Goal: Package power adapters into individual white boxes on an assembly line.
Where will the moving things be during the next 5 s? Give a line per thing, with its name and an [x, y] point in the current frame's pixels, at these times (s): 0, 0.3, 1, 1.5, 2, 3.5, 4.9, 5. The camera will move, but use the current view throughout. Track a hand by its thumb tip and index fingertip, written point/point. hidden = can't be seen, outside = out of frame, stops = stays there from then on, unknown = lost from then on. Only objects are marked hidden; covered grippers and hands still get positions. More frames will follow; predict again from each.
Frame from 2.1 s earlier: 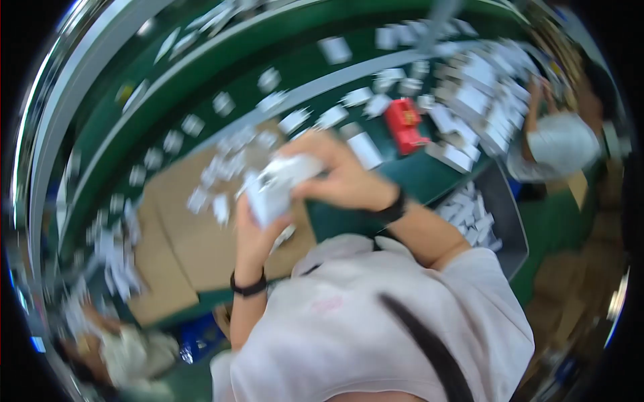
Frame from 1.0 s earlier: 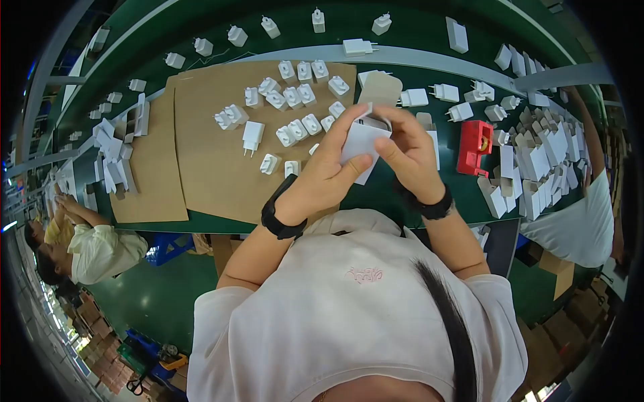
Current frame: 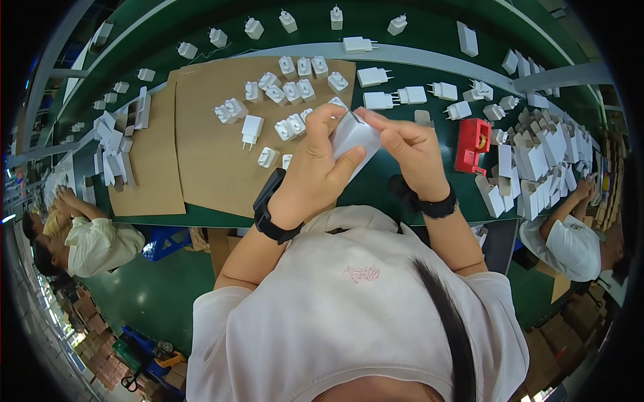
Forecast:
white cardboard box: [354, 143] [357, 143] [362, 133] [356, 134] [356, 135] [419, 82] [501, 58] [501, 58]
white power adapter: [397, 24] [397, 24] [397, 24] [397, 24] [397, 24] [397, 24] [422, 1] [416, 3]
left hand: [360, 152]/[339, 112] [366, 142]/[363, 113] [369, 153]/[361, 116] [367, 151]/[358, 118] [367, 147]/[354, 109] [337, 130]/[297, 72] [135, 124]/[135, 121] [133, 125]/[131, 122]
right hand: [376, 138]/[366, 119] [372, 139]/[366, 113] [392, 122]/[386, 107] [384, 133]/[392, 123] [374, 135]/[370, 119] [446, 62]/[439, 53] [480, 11]/[476, 1] [474, 15]/[471, 4]

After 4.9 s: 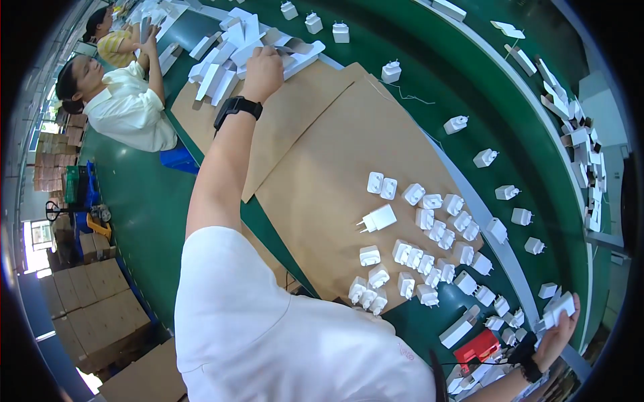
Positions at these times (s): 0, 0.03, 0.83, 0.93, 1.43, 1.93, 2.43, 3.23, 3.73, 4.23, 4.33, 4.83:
white cardboard box: hidden hidden [290, 113] [307, 143] [320, 176] [407, 234] [425, 242] [521, 285] [553, 299] stops
white power adapter: [560, 309] [557, 310] [534, 319] [515, 324] [450, 386] outside [491, 362] hidden hidden hidden hidden hidden
white cardboard box: hidden hidden hidden hidden hidden [298, 62] [298, 62] [298, 62] [328, 58] [462, 283] [458, 297] [468, 318]
white power adapter: [534, 245] [534, 245] [534, 245] [534, 245] [534, 245] [534, 245] [534, 245] [538, 267] [559, 296] [523, 288] [520, 301] [507, 335]
left hand: [276, 68]/[277, 65] [273, 67]/[274, 62] [291, 106]/[287, 88] [303, 161]/[297, 135] [320, 205]/[315, 174] [405, 291]/[426, 277] [437, 315]/[456, 277] [283, 122]/[272, 97] [318, 76]/[321, 63] [452, 305]/[460, 260] [449, 314]/[460, 275] [454, 327]/[474, 298]
right hand: [570, 311]/[577, 295] [566, 312]/[574, 294] [542, 320]/[550, 301] [531, 317]/[540, 293] [492, 328]/[498, 304] [441, 312]/[460, 310] [457, 315]/[493, 285] [539, 259]/[542, 261] [564, 296]/[572, 282] [522, 302]/[542, 290] [519, 316]/[537, 306] [488, 350]/[511, 350]

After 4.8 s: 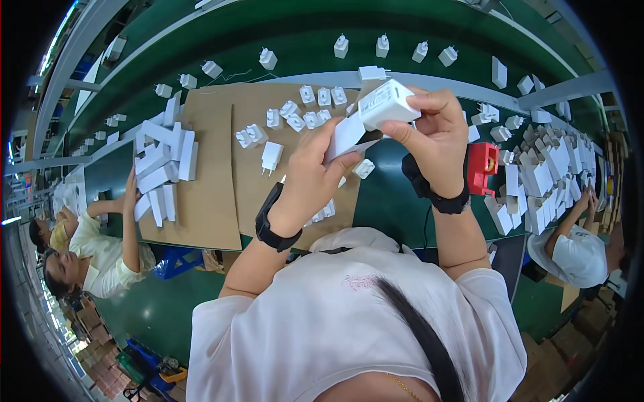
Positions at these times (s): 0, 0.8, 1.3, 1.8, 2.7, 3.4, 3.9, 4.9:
white cardboard box: [348, 137] [395, 174] [491, 74] [495, 74] [513, 74] stops
white power adapter: [386, 105] [403, 165] hidden hidden hidden hidden hidden hidden
white cardboard box: hidden [208, 181] [208, 181] [208, 181] [372, 148] [391, 135] [388, 121] [386, 45]
white power adapter: [449, 56] [449, 56] [449, 56] [476, 61] [414, 147] [425, 106] hidden hidden
white power adapter: [341, 46] [341, 46] [341, 46] [341, 46] [341, 46] [341, 46] [341, 46] [430, 35]
left hand: [355, 156]/[338, 121] [394, 185]/[385, 152] [228, 222]/[200, 206] [234, 218]/[222, 204] [388, 144]/[370, 118] [434, 142]/[406, 106] [411, 125]/[387, 90] [214, 149]/[202, 132]
right hand: [386, 133]/[409, 107] [409, 191]/[418, 134] [492, 63]/[496, 63] [473, 55]/[473, 46] [429, 161]/[418, 118] [445, 116]/[449, 100] [415, 90]/[415, 61] [425, 30]/[423, 17]

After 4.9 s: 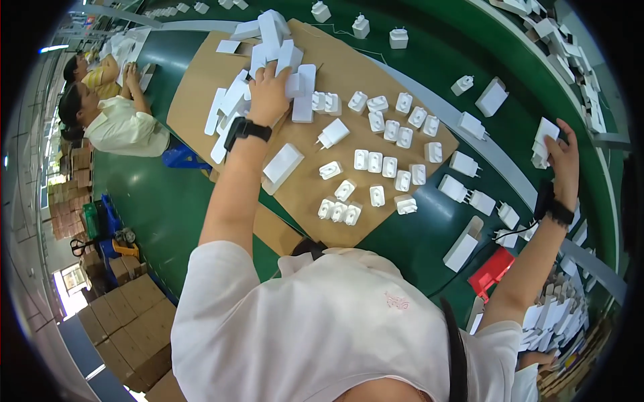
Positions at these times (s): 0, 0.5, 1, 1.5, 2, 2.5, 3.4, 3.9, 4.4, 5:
white cardboard box: [287, 80] [405, 155] [445, 224] [461, 227] [512, 290] [567, 315] [542, 312] [562, 222] [555, 180] [566, 203]
white power adapter: [545, 138] [490, 183] [483, 230] [479, 213] hidden hidden hidden hidden hidden hidden
white power adapter: [551, 173] [551, 173] [551, 173] [551, 173] [551, 173] [551, 173] [551, 173] [551, 173] [551, 173] [561, 199]
left hand: [286, 89]/[284, 66] [371, 126]/[386, 114] [395, 209]/[419, 149] [423, 220]/[415, 164] [447, 230]/[440, 162] [464, 221]/[462, 137] unknown
right hand: [547, 135]/[552, 121] [503, 204]/[508, 189] [494, 240]/[508, 238] [480, 233]/[492, 234] [492, 246]/[531, 194] [533, 244]/[585, 231] [525, 253]/[557, 235] [551, 205]/[569, 198] [555, 170]/[558, 166] [567, 195]/[572, 196]

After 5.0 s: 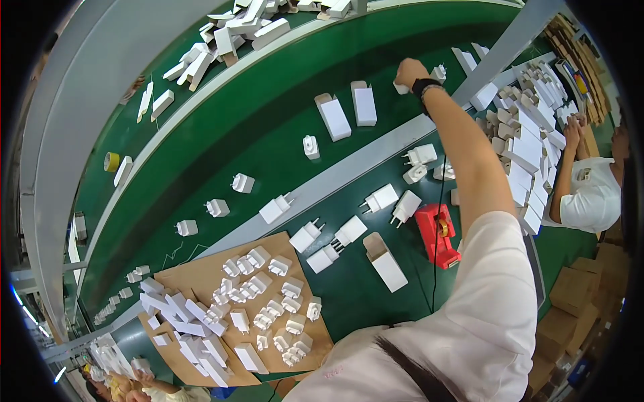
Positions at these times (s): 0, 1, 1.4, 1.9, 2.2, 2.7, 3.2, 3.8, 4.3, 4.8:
white power adapter: [402, 86] [338, 206] stops
white power adapter: [439, 73] [453, 65] [457, 63] [514, 168] [514, 244] [332, 294] [318, 342] [327, 342] hidden hidden
white cardboard box: hidden hidden hidden hidden [171, 322] [208, 377] [303, 369] [321, 361] [328, 250] [405, 95]
white power adapter: [311, 147] [311, 147] [311, 147] [311, 147] [311, 147] [311, 147] [311, 147] [311, 147] [311, 147] [374, 103]
left hand: [130, 388]/[120, 390] [159, 342]/[143, 339] [179, 364]/[166, 363] [197, 351]/[187, 350] [194, 304]/[184, 308] [199, 374]/[201, 342] [323, 381]/[295, 357] [337, 367]/[310, 350] [298, 337]/[261, 319] [230, 370]/[217, 369]
right hand: [398, 79]/[402, 70] [434, 56]/[435, 42] [457, 55]/[453, 46] [526, 214]/[497, 183] [514, 293]/[490, 261] [324, 346]/[311, 300] [312, 394]/[316, 369] [332, 376]/[334, 371] [332, 243]/[329, 198] [362, 91]/[365, 87]

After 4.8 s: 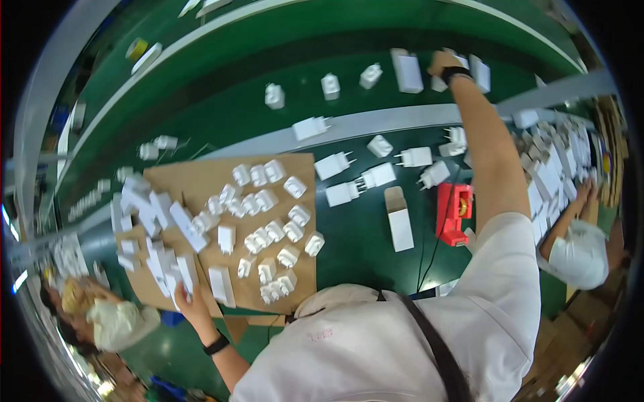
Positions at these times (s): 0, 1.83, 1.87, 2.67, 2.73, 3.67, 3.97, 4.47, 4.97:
white power adapter: [439, 80] [319, 241] [325, 236] hidden hidden hidden hidden hidden hidden
white cardboard box: [187, 272] [300, 260] [304, 257] [463, 85] stops
white cardboard box: hidden hidden hidden hidden hidden [169, 264] [240, 272] [272, 260] [309, 224]
white power adapter: [370, 75] [370, 75] [370, 75] [370, 75] [370, 75] [340, 338] [267, 346] [282, 295] hidden
left hand: [195, 286]/[181, 281] [271, 267]/[299, 251] [275, 264]/[305, 247] [212, 287]/[198, 282] [214, 288]/[199, 281] [177, 268]/[157, 254] [234, 293]/[216, 261] [270, 285]/[248, 252] [308, 248]/[288, 216]
right hand: [434, 65]/[437, 63] [324, 290]/[334, 250] [320, 291]/[336, 229] [444, 55]/[450, 42] [421, 55]/[428, 47] [434, 248]/[432, 200] [309, 304]/[336, 287] [310, 297]/[306, 276] [328, 246]/[353, 170]

